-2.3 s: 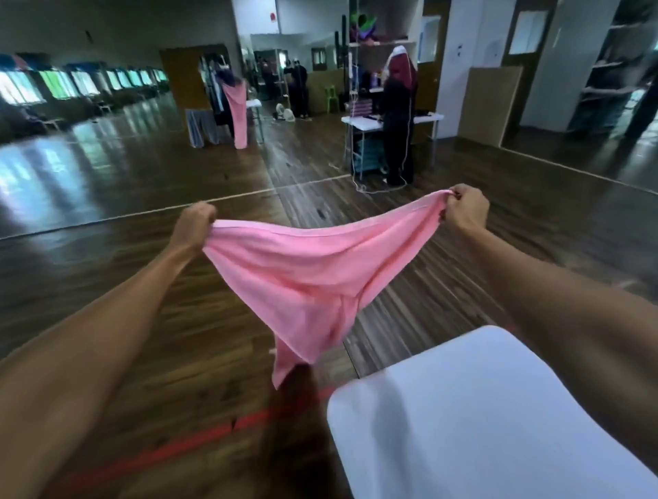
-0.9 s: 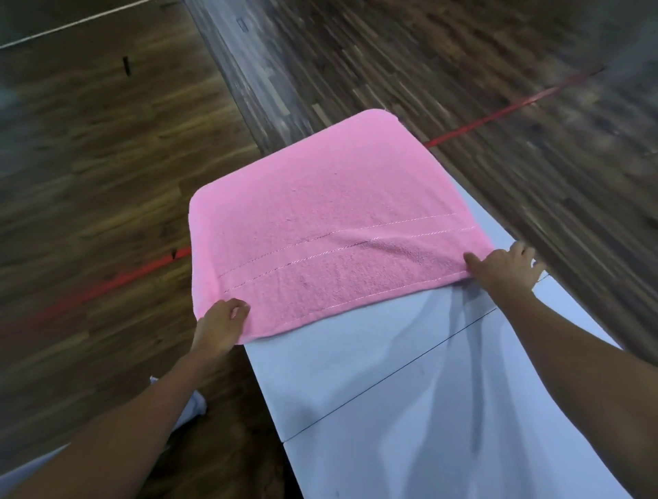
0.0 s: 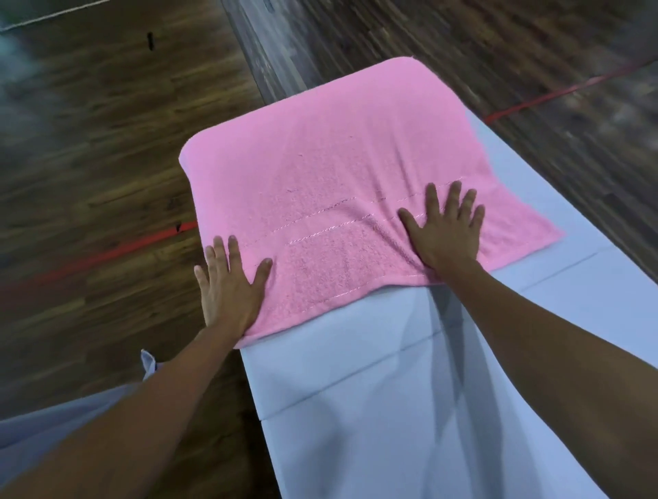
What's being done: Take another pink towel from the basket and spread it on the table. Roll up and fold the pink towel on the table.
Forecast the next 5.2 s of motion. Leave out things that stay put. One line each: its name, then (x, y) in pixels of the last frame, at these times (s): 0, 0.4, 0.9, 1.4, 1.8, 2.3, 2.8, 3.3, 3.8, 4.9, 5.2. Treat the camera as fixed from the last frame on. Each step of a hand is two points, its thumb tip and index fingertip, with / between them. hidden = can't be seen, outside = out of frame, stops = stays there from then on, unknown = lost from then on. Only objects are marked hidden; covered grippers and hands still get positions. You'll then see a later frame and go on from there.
pink towel: (334, 180) (374, 242) (460, 342) (532, 473) (572, 481) (603, 496) outside outside outside (628, 285) (576, 271)
left hand: (266, 261)/(229, 238) (326, 418)/(279, 376) outside outside outside outside outside outside outside outside outside/(638, 244)
right hand: (404, 211)/(435, 186) (513, 333)/(538, 289) outside outside outside outside outside outside outside outside (557, 158)/(549, 169)

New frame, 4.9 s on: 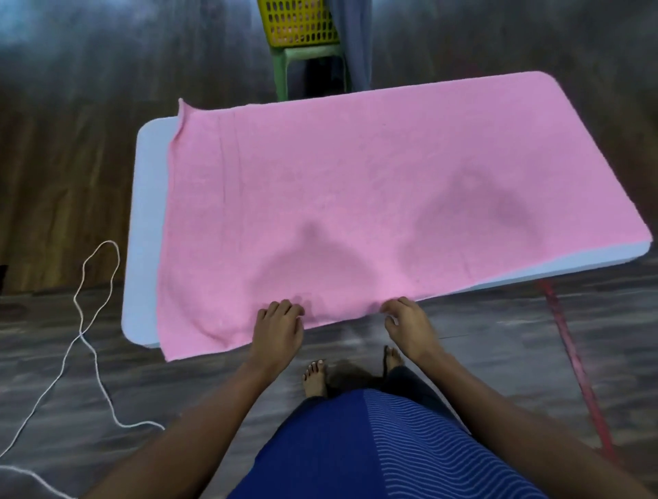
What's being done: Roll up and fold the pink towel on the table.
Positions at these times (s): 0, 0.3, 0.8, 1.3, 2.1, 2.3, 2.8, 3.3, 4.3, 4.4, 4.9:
pink towel: (386, 206) (398, 203) (430, 183) (437, 191) (482, 185) (490, 185) (339, 192) stops
left hand: (294, 323)/(299, 319) (403, 287)/(407, 284) (472, 299)/(475, 274) (474, 312)/(479, 304) (536, 291)/(547, 275) (544, 291)/(558, 281) (489, 289)/(487, 285) (288, 420)/(288, 414) outside outside outside
right hand: (392, 320)/(382, 313) (490, 283)/(480, 276) (569, 255)/(547, 242) (571, 291)/(557, 284) (653, 259)/(635, 241) outside/(645, 249) (574, 244)/(560, 245) (353, 329)/(342, 341) outside outside outside

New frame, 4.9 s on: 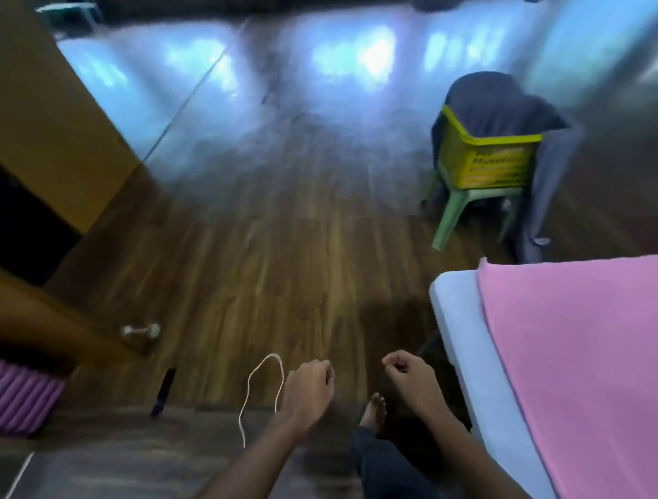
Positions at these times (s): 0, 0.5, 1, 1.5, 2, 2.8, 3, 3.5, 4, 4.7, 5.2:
pink towel: (591, 365) (591, 365) outside outside outside outside outside outside outside outside outside
left hand: (330, 373)/(333, 376) (455, 270)/(460, 275) (482, 265)/(490, 274) (458, 256)/(458, 268) (497, 286)/(498, 293) (479, 297)/(489, 298) (478, 289)/(488, 293) (477, 279)/(480, 283) (482, 279)/(491, 284) (480, 286)/(488, 287) (493, 280)/(498, 279)
right hand: (387, 367)/(380, 366) (489, 310)/(490, 306) (477, 315)/(490, 315) (475, 306)/(483, 308) (538, 379)/(533, 379) outside outside outside outside outside outside

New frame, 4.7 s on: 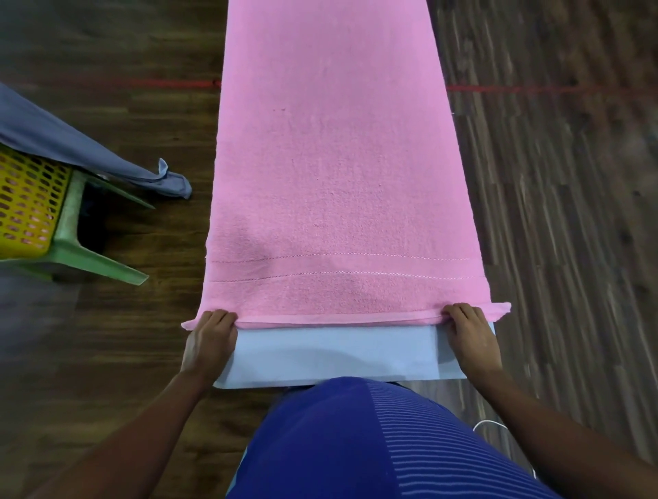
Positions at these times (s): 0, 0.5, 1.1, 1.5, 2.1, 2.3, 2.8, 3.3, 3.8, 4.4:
pink towel: (334, 139) (336, 141) (338, 141) (338, 147) (334, 144) (337, 145) (337, 150) stops
left hand: (227, 332)/(231, 323) (223, 317)/(222, 311) (222, 330)/(226, 315) (219, 326)/(221, 327) (222, 327)/(228, 308) (224, 316)/(232, 312) (226, 301)/(229, 297) (230, 314)/(234, 309) (233, 314)/(238, 304) (236, 300)/(239, 294)
right hand: (453, 328)/(448, 316) (450, 310)/(450, 308) (446, 317)/(444, 309) (445, 307)/(440, 307) (444, 316)/(443, 303) (444, 300)/(444, 302) (449, 301)/(443, 291) (441, 295)/(438, 294) (445, 313)/(436, 296) (440, 291)/(441, 286)

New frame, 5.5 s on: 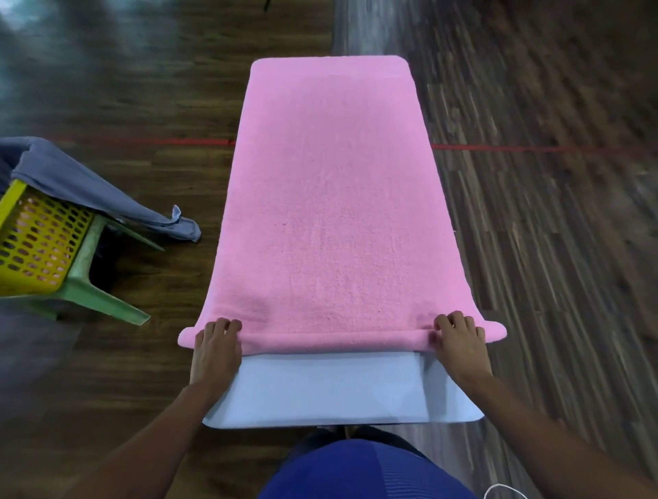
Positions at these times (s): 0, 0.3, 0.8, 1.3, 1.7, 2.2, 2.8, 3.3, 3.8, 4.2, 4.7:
pink towel: (335, 208) (333, 207) (333, 202) (333, 206) (332, 203) (329, 206) (333, 215) (334, 213) (334, 219) (334, 218) (336, 225)
left hand: (232, 348)/(236, 336) (238, 359)/(244, 339) (243, 337)/(246, 329) (233, 343)/(240, 332) (238, 342)/(241, 332) (231, 340)/(237, 324) (231, 329)/(232, 321) (236, 344)/(238, 333) (232, 329)/(237, 323) (239, 336)/(240, 329) (234, 334)/(240, 325)
right hand: (446, 351)/(442, 339) (438, 349)/(429, 333) (429, 332)/(427, 330) (434, 351)/(424, 335) (425, 335)/(424, 329) (430, 348)/(423, 330) (425, 332)/(427, 323) (425, 336)/(421, 326) (427, 341)/(422, 331) (417, 335)/(417, 328) (426, 344)/(420, 331)

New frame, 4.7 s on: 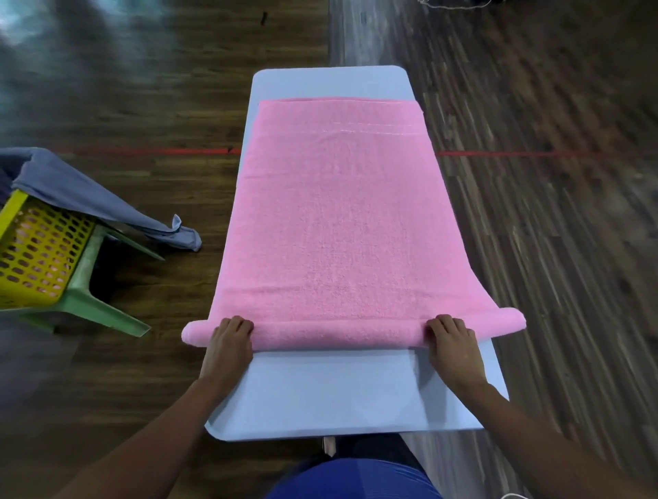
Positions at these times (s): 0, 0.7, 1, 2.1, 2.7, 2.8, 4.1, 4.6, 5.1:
pink towel: (344, 229) (343, 236) (344, 232) (345, 254) (348, 250) (348, 253) (351, 265) (349, 280) (352, 277)
left hand: (242, 343)/(248, 334) (242, 337)/(242, 328) (247, 354)/(250, 331) (254, 342)/(250, 340) (251, 357)/(253, 333) (259, 346)/(256, 338) (253, 339)/(253, 323) (256, 337)/(250, 338) (275, 352)/(268, 330)
right hand: (439, 349)/(432, 336) (437, 336)/(436, 322) (435, 352)/(429, 324) (426, 341)/(425, 336) (427, 351)/(422, 330) (422, 341)/(422, 329) (426, 327)/(429, 320) (423, 331)/(426, 322) (437, 351)/(431, 320)

